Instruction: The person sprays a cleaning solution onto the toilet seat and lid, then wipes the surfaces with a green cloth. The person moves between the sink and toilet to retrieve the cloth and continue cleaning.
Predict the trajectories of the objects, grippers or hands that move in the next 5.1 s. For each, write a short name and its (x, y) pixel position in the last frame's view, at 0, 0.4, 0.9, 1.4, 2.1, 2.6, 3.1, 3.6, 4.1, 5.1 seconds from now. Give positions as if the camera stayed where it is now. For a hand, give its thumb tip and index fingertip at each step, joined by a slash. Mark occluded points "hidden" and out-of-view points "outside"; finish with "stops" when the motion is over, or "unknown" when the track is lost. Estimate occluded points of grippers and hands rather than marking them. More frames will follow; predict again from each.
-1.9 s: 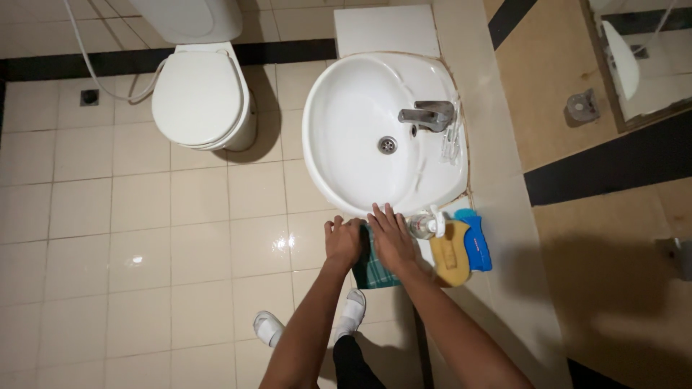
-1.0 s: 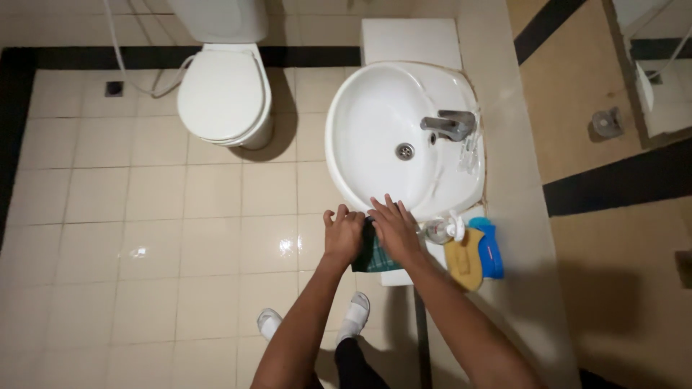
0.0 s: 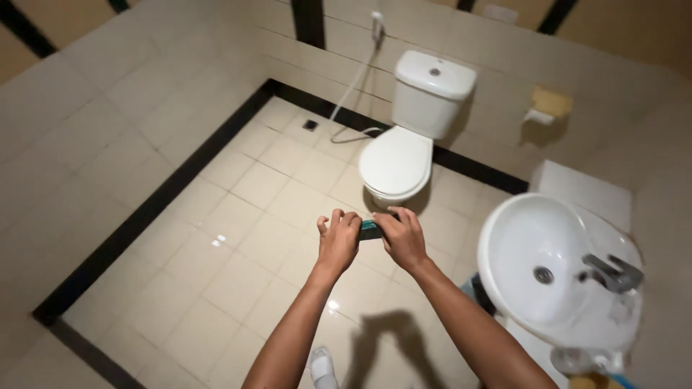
green plaid cloth: (370, 229) (284, 223) (236, 217) (263, 182) (326, 130) (346, 101) (362, 69) (382, 54) (413, 39) (438, 52)
left hand: (350, 234)/(360, 224) (263, 231)/(270, 219) (220, 227)/(218, 213) (247, 192)/(244, 177) (311, 141)/(310, 125) (331, 110)/(332, 94) (350, 75)/(350, 62) (370, 59)/(371, 47) (403, 41)/(403, 32) (425, 57)/(426, 54)
right hand: (383, 230)/(376, 217) (301, 226)/(290, 205) (258, 215)/(242, 199) (284, 179)/(267, 162) (343, 127)/(329, 112) (362, 100)/(351, 86) (376, 73)/(368, 58) (397, 55)/(389, 44) (427, 40)/(420, 33) (450, 51)/(445, 39)

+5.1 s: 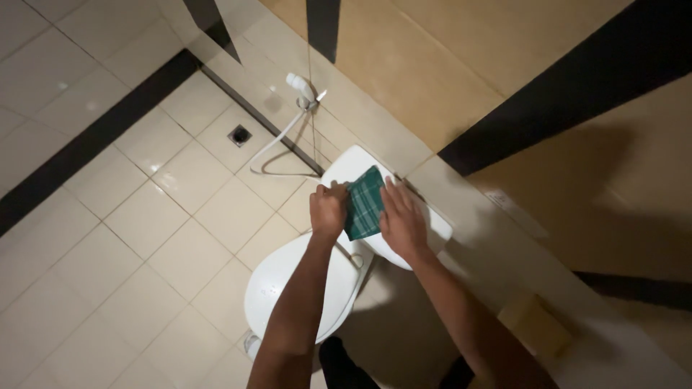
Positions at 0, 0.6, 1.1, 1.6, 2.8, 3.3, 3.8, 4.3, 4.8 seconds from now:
green plaid cloth: (364, 202) (361, 190) (349, 173) (342, 161) (342, 172) (343, 165) (343, 154) (347, 160) (362, 167)
left hand: (343, 196)/(348, 189) (363, 208)/(351, 185) (354, 187)/(340, 169) (346, 171)/(333, 156) (347, 185)/(334, 171) (347, 176)/(334, 159) (342, 165)/(333, 153) (345, 173)/(337, 156) (356, 180)/(356, 159)
right hand: (383, 215)/(383, 188) (375, 214)/(372, 194) (356, 190)/(357, 171) (345, 170)/(343, 152) (348, 185)/(345, 166) (347, 174)/(346, 155) (340, 159)/(342, 150) (346, 170)/(353, 152) (357, 177)/(370, 161)

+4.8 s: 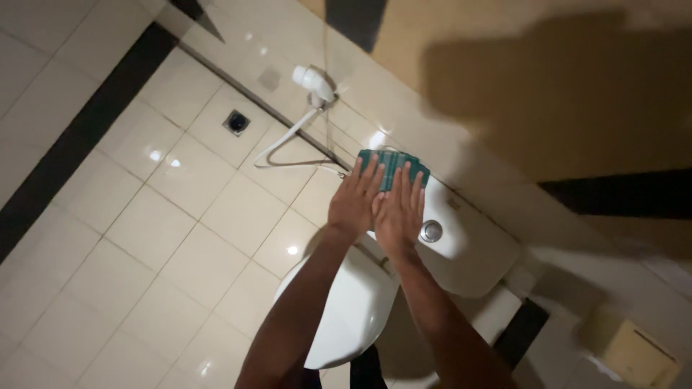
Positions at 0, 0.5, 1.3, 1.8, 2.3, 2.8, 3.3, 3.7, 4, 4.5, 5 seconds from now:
green plaid cloth: (389, 176) (392, 181) (402, 191) (398, 222) (429, 260) (467, 285) (472, 267) (463, 290) (469, 269) (445, 270) (427, 261)
left hand: (383, 195)/(380, 164) (384, 201)/(383, 170) (390, 210)/(393, 179) (390, 244)/(388, 211) (421, 284)/(420, 250) (454, 309)/(460, 276) (461, 291)/(466, 255) (451, 314)/(460, 282) (452, 289)/(463, 258) (439, 298)/(434, 265) (429, 289)/(416, 254)
right hand: (384, 194)/(401, 169) (384, 200)/(404, 177) (390, 210)/(413, 190) (388, 242)/(411, 218) (425, 286)/(444, 260) (464, 308)/(482, 288) (465, 285)/(486, 264) (453, 311)/(473, 290) (462, 288)/(482, 267) (449, 289)/(458, 262) (432, 275)/(435, 246)

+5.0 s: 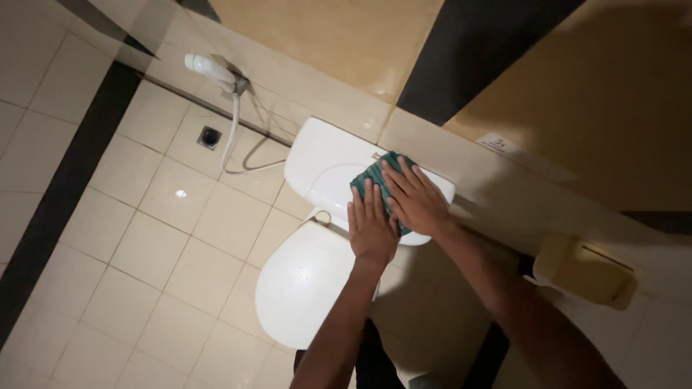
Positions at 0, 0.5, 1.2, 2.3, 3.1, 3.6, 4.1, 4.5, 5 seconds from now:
green plaid cloth: (384, 188) (346, 177) (327, 169) (312, 153) (382, 215) (399, 193) (401, 206) (401, 193) (397, 198)
left hand: (394, 214)/(376, 186) (367, 203)/(336, 179) (341, 194)/(318, 170) (326, 183)/(305, 153) (386, 253)/(374, 218) (396, 226)/(394, 195) (399, 237)/(395, 209) (398, 219)/(396, 191) (410, 225)/(390, 198)
right hand: (389, 198)/(385, 172) (347, 183)/(338, 157) (321, 176)/(320, 148) (306, 164)/(314, 134) (382, 229)/(393, 203) (397, 204)/(408, 179) (402, 221)/(409, 196) (402, 203)/(411, 178) (400, 204)/(395, 178)

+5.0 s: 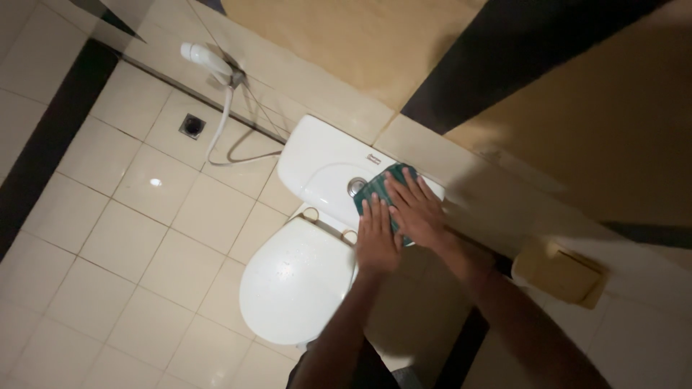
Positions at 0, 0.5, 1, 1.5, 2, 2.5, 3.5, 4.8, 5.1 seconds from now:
green plaid cloth: (388, 201) (385, 192) (384, 190) (370, 179) (378, 166) (382, 165) (335, 157) (383, 173) (374, 168)
left hand: (400, 229)/(381, 200) (410, 218)/(380, 196) (413, 217)/(381, 194) (403, 206)/(371, 184) (410, 192)/(379, 171) (407, 190)/(379, 166) (363, 173)/(327, 155) (403, 195)/(373, 172) (397, 186)/(365, 165)
right hand: (392, 207)/(388, 181) (385, 197)/(370, 175) (386, 192)/(371, 172) (371, 177)/(358, 164) (383, 166)/(366, 150) (384, 165)/(369, 148) (333, 153)/(316, 137) (374, 173)/(363, 149) (366, 165)/(351, 144)

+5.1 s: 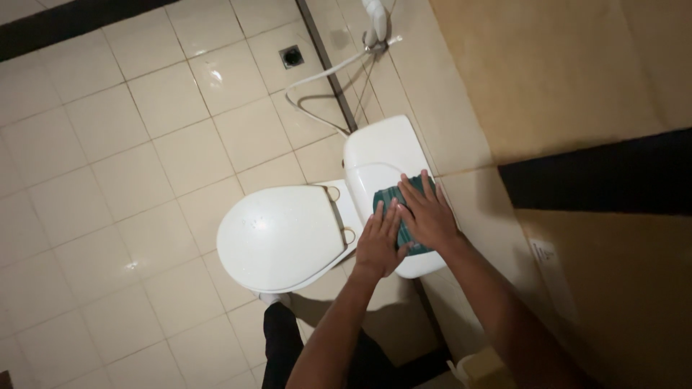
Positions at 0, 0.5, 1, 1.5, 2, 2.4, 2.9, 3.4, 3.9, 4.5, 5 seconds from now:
green plaid cloth: (404, 216) (405, 220) (401, 203) (391, 189) (384, 182) (379, 142) (376, 132) (379, 136) (405, 181) (417, 252) (427, 229)
left hand: (411, 245)/(398, 207) (410, 258)/(397, 220) (406, 234)/(394, 196) (397, 223)/(383, 184) (393, 220)/(378, 181) (389, 179)/(371, 142) (392, 167)/(372, 132) (399, 174)/(378, 141) (417, 218)/(401, 181) (418, 294)/(410, 254) (427, 266)/(422, 227)
right hand: (400, 209)/(401, 182) (406, 229)/(409, 202) (400, 204)/(405, 177) (389, 194)/(395, 166) (380, 190)/(391, 161) (371, 149)/(383, 121) (374, 131)/(378, 111) (379, 143)/(382, 117) (405, 190)/(414, 164) (413, 265)/(428, 237) (419, 241)/(439, 214)

